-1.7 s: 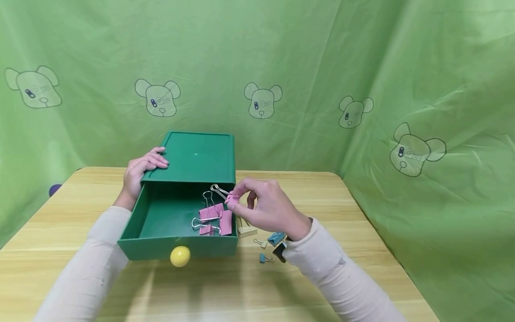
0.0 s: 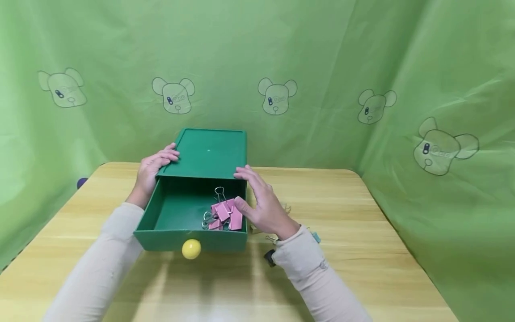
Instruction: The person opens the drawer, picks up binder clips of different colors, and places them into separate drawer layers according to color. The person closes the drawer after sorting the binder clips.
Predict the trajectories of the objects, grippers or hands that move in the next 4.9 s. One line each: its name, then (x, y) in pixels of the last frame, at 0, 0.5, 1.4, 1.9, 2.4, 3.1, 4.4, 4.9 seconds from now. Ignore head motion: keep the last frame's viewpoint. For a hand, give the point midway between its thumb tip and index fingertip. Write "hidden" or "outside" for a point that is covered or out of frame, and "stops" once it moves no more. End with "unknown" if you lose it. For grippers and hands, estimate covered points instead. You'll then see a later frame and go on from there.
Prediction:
green drawer with yellow knob: (195, 218) (195, 218) (195, 215) (198, 198) (201, 189) stops
left hand: (186, 157) (178, 177) (179, 195) (181, 180) (179, 177) (182, 174) (197, 176) (197, 176)
right hand: (247, 184) (249, 189) (250, 201) (248, 187) (250, 181) (249, 180) (215, 222) (214, 232)

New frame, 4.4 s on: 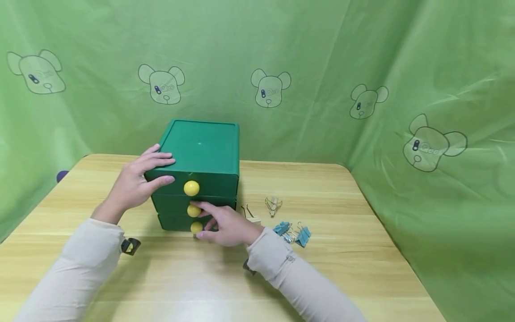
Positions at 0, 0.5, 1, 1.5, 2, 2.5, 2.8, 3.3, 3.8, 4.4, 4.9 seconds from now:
green drawer with yellow knob: (195, 207) (194, 213) (190, 228) stops
right hand: (207, 218) (205, 229) (202, 263) (200, 273) (206, 278) (231, 256) (246, 243) (264, 230) (283, 219) (305, 220) (309, 228)

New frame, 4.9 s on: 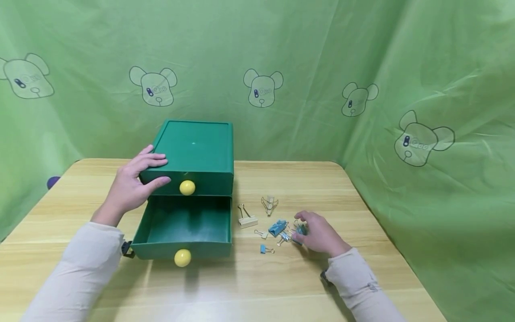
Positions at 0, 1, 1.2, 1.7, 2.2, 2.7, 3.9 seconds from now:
large blue binder clip: (301, 231) (304, 230) (304, 229) (305, 227) (301, 223) (296, 221) (285, 219)
right hand: (305, 226) (308, 227) (309, 226) (309, 222) (304, 219) (300, 216) (290, 214)

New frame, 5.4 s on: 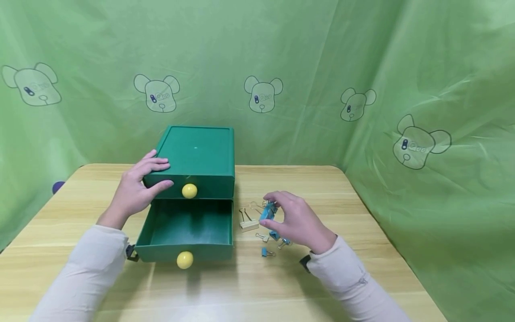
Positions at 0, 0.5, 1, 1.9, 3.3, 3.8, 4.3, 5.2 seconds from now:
large blue binder clip: (268, 212) (263, 212) (256, 211) (243, 212) (223, 215) (208, 239) stops
right hand: (275, 209) (269, 210) (262, 209) (250, 210) (231, 213) (232, 211) (247, 208) (280, 215)

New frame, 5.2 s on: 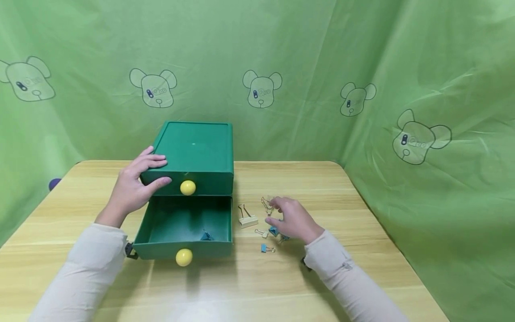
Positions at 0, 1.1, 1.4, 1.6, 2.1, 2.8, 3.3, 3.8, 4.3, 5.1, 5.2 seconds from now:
large blue binder clip: (274, 231) (278, 226) (279, 224) (278, 222) (278, 216) (274, 211) (270, 207) (266, 205) (260, 204) (245, 204) (242, 205)
right hand: (279, 211) (285, 223) (286, 221) (286, 219) (286, 214) (282, 210) (279, 206) (275, 204) (270, 203) (255, 205) (253, 205)

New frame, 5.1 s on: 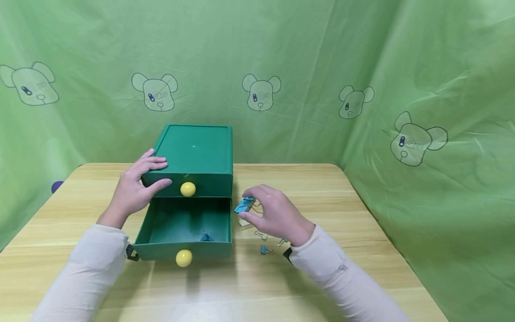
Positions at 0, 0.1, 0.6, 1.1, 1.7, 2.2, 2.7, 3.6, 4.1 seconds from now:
large blue binder clip: (245, 205) (242, 206) (227, 208) (215, 212) (208, 216) (213, 229) stops
right hand: (254, 206) (252, 206) (237, 209) (225, 214) (218, 216) (220, 216) (240, 211) (270, 232) (272, 245)

